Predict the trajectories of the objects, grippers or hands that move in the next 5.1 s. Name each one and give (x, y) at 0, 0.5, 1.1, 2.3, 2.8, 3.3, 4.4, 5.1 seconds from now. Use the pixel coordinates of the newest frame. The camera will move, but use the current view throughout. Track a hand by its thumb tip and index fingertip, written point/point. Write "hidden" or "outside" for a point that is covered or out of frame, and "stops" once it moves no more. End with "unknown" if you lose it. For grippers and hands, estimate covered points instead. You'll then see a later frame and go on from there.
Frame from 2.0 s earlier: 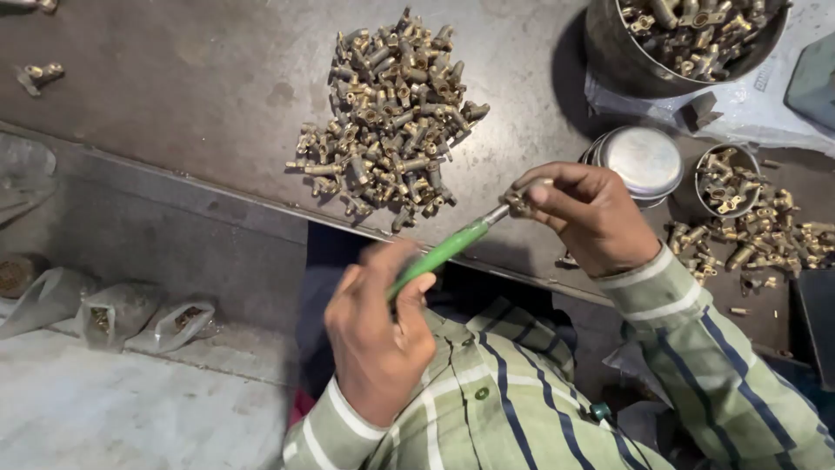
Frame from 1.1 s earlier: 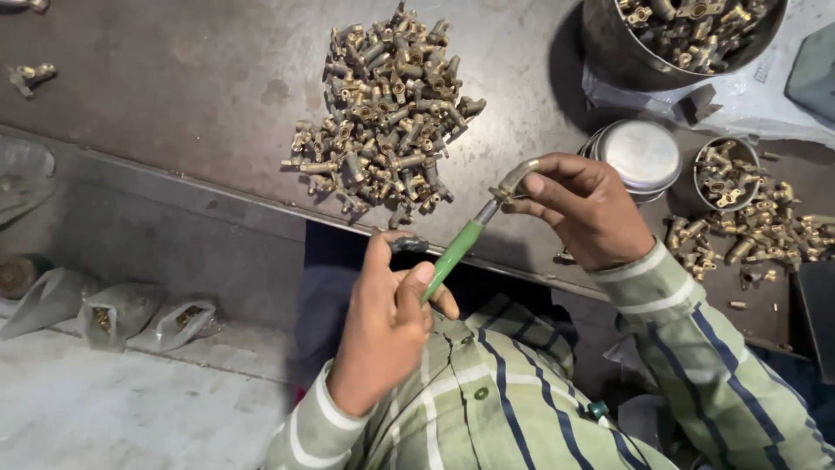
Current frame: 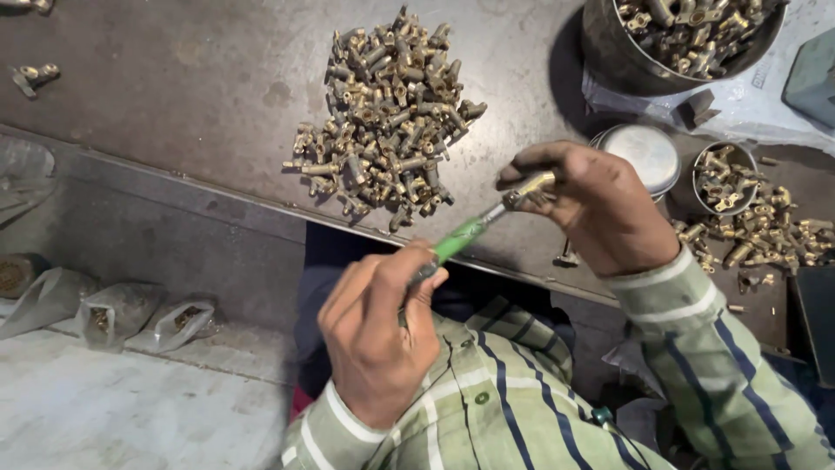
green-handled tool: (455, 243) (449, 243) (458, 245) (408, 239) (403, 231) (450, 232) (434, 269) (433, 269)
brass valve fitting: (530, 191) (574, 165) (525, 204) hidden hidden hidden hidden hidden
brass valve fitting: (472, 111) (472, 111) (472, 111) (472, 111) (496, 122) (497, 187) (486, 210) (503, 184)
left hand: (430, 261)/(419, 246) (427, 263)/(406, 243) (410, 280)/(430, 256) (394, 255)/(357, 227) (386, 243)/(356, 219) (432, 266)/(449, 235) (429, 281)/(394, 244) (417, 276)/(404, 241)
right hand: (571, 160)/(525, 160) (600, 158)/(581, 149) (538, 204)/(520, 186) (554, 80)/(552, 79) (513, 129)/(510, 123) (504, 214)/(506, 196) (513, 194)/(491, 180) (513, 176)/(496, 163)

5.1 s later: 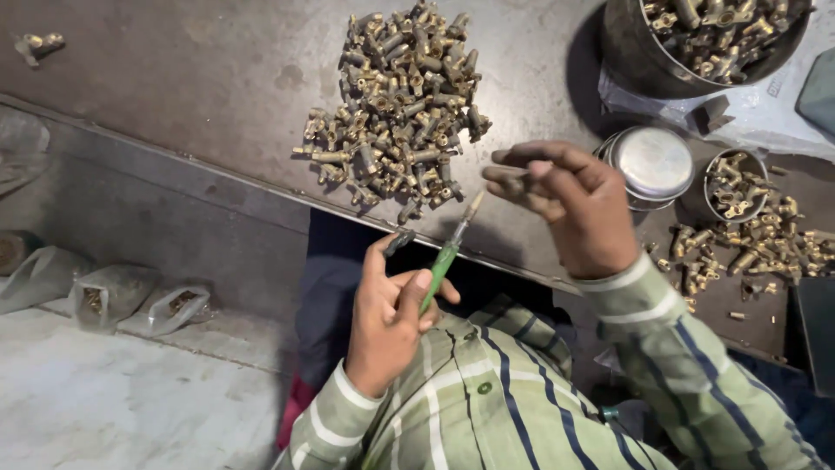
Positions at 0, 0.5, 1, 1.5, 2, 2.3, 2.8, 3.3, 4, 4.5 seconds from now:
green-handled tool: (442, 265) (570, 283) (604, 320) (603, 313) (518, 251) (445, 237) (470, 247) (471, 234) (492, 244) (482, 253)
brass valve fitting: (524, 181) (594, 244) (608, 270) (588, 242) (569, 216) (563, 181) (574, 190) (549, 181) (560, 189) (575, 193)
left hand: (427, 271)/(414, 235) (469, 282)/(449, 206) (473, 278)/(512, 210) (459, 263)/(499, 196) (502, 290)/(456, 198) (414, 258)/(396, 225) (437, 263)/(423, 219) (426, 253)/(437, 231) (462, 263)/(455, 227) (463, 261)/(444, 215)
right hand: (530, 174)/(513, 161) (545, 246)/(528, 211) (556, 275)/(527, 242) (565, 259)/(529, 228) (521, 198)/(502, 194) (565, 174)/(537, 163) (599, 197)/(568, 148) (574, 182)/(552, 168) (574, 184)/(559, 179) (579, 194)/(549, 169)

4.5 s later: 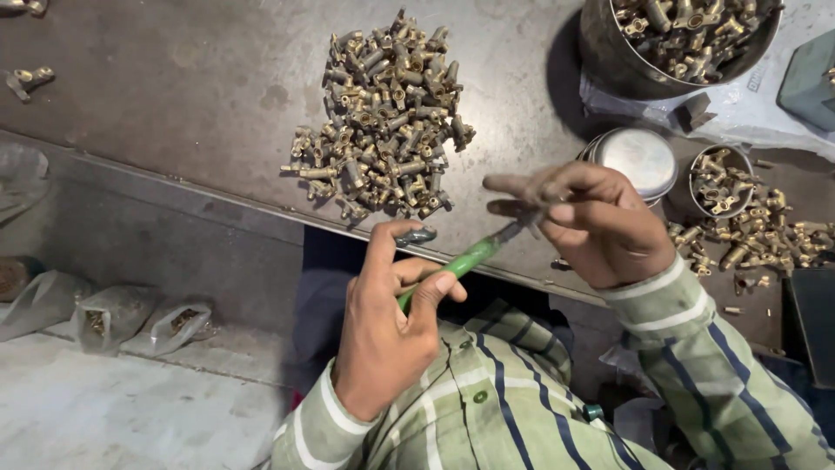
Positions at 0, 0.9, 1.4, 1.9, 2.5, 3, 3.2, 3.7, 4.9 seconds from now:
green-handled tool: (462, 264) (475, 269) (449, 257) (433, 260) (406, 246) (446, 231) (457, 229) (380, 301) (483, 270)
brass valve fitting: (544, 202) (594, 147) (533, 204) (516, 214) hidden hidden hidden hidden hidden
brass valve fitting: (462, 133) (462, 133) (462, 133) (462, 133) (462, 133) (514, 179) (509, 189) (431, 256) hidden
left hand: (444, 272)/(423, 228) (451, 270)/(459, 244) (436, 271)/(417, 232) (431, 270)/(391, 227) (397, 259)/(360, 224) (438, 242)/(418, 212) (445, 250)/(446, 217) (373, 313)/(346, 289) (482, 285)/(432, 217)
right hand: (552, 202)/(522, 178) (653, 139)/(615, 136) (545, 209)/(537, 175) (537, 214)/(526, 193) (483, 144)/(490, 116) (527, 185)/(525, 174) (517, 204)/(513, 189) (511, 186)/(483, 182) (498, 238)/(473, 220)

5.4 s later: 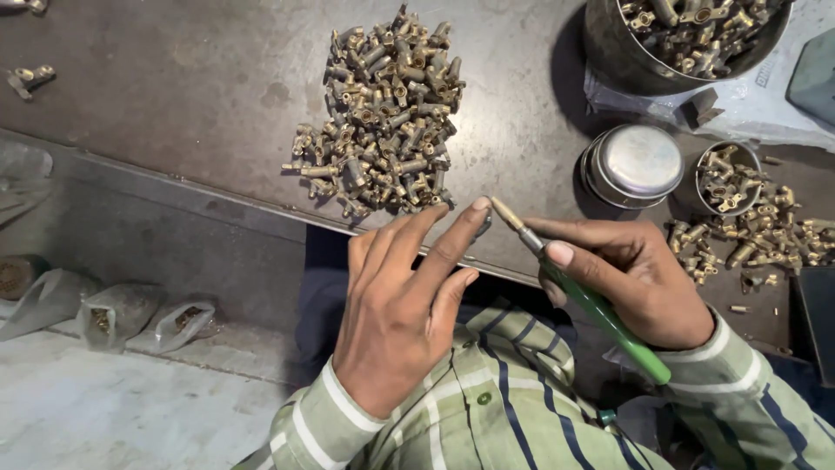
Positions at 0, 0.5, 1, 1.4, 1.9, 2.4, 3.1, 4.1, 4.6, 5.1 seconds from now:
green-handled tool: (591, 304) (607, 307) (580, 287) (460, 220) (456, 241) (440, 260) (451, 248) (446, 240) (430, 243) (388, 256)
brass valve fitting: hidden hidden hidden hidden (525, 192) (530, 200) (522, 188) (517, 195) (757, 2) hidden
left hand: (469, 276)/(479, 201) (454, 268)/(500, 203) (422, 248)/(445, 181) (444, 253)/(415, 206) (432, 276)/(451, 243) (410, 275)/(395, 225) (438, 263)/(416, 219) (410, 259)/(422, 236) (421, 252)/(393, 209) (382, 265)/(349, 231)
right hand: (557, 256)/(524, 228) (571, 246)/(524, 230) (551, 224)/(499, 218) (495, 197)/(470, 184) (553, 176)/(526, 158) (542, 208)/(529, 174) (542, 185)/(528, 177) (540, 191)/(522, 186) (795, 11)/(774, 6) (495, 188)/(493, 176)

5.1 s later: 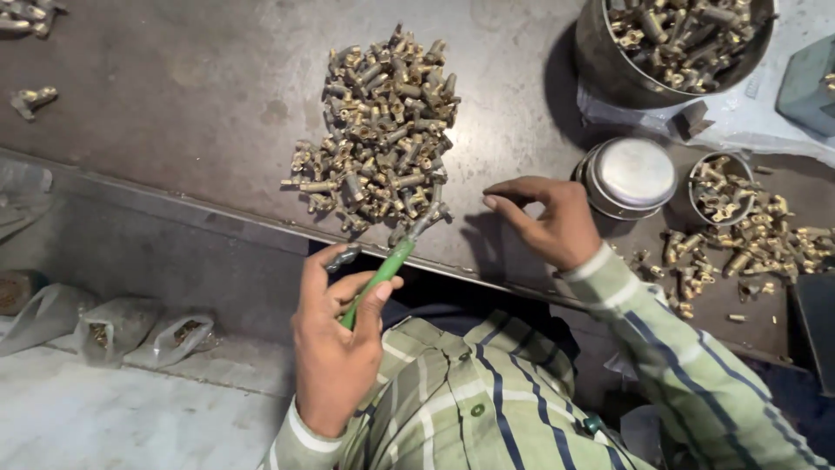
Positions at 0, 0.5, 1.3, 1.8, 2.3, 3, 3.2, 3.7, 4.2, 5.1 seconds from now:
green-handled tool: (388, 270) (372, 262) (427, 272) (401, 293) (475, 283) (590, 331) (593, 328) (540, 288) (425, 266) (434, 265)
brass valve fitting: hidden (441, 160) (477, 211) (440, 242) hidden hidden hidden hidden (540, 188) (502, 207)
left hand: (381, 279)/(348, 246) (367, 276)/(333, 244) (415, 288)/(394, 248) (396, 306)/(373, 276) (468, 290)/(439, 234) (417, 287)/(475, 228) (412, 295)/(476, 235) (481, 300)/(420, 214) (401, 286)/(377, 257) (408, 286)/(397, 263)
right hand: (493, 201)/(491, 189) (449, 160)/(458, 144) (477, 228)/(483, 225) (456, 227)/(448, 214) (496, 251)/(469, 243) (536, 275)/(508, 258) (540, 273)/(507, 253) (525, 224)/(499, 218) (567, 176)/(538, 167) (530, 198)/(510, 184)

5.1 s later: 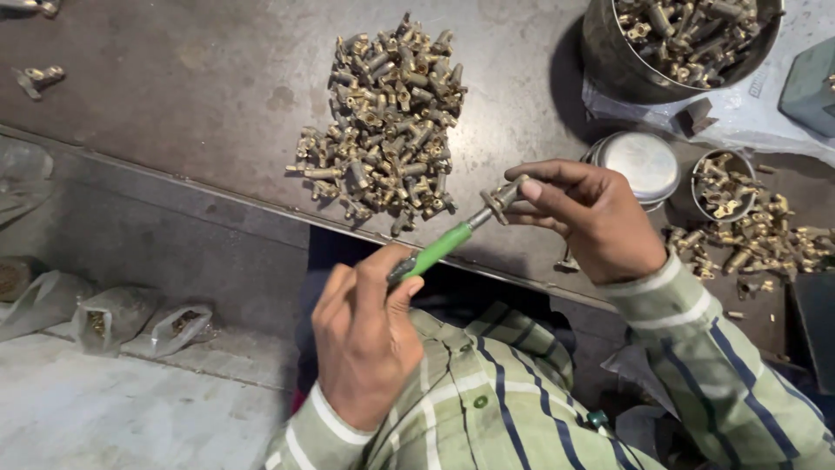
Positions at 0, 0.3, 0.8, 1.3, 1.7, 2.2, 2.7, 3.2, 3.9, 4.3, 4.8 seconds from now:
green-handled tool: (436, 251) (438, 258) (456, 253) (451, 260) (445, 259) (454, 263) (446, 264) (459, 258) (584, 308) (592, 313) (589, 302)
brass valve fitting: (504, 198) (518, 196) (522, 189) (563, 158) (530, 204) (601, 131) (525, 214) (603, 136) (594, 255) (601, 260) hidden
left hand: (408, 271)/(399, 247) (417, 277)/(397, 235) (441, 271)/(423, 230) (439, 272)/(419, 235) (426, 276)/(412, 244) (424, 268)/(422, 230) (428, 272)/(403, 228) (432, 273)/(413, 218) (455, 272)/(446, 195) (441, 258)/(478, 191) (461, 275)/(467, 196)
right hand: (532, 189)/(512, 176) (549, 193)/(524, 176) (540, 191)/(524, 172) (576, 156)/(561, 147) (591, 186)/(552, 200) (636, 133)/(614, 123) (590, 197)/(556, 234) (649, 115)/(610, 131) (546, 255)/(517, 214) (555, 259)/(520, 227) (561, 238)/(510, 217)

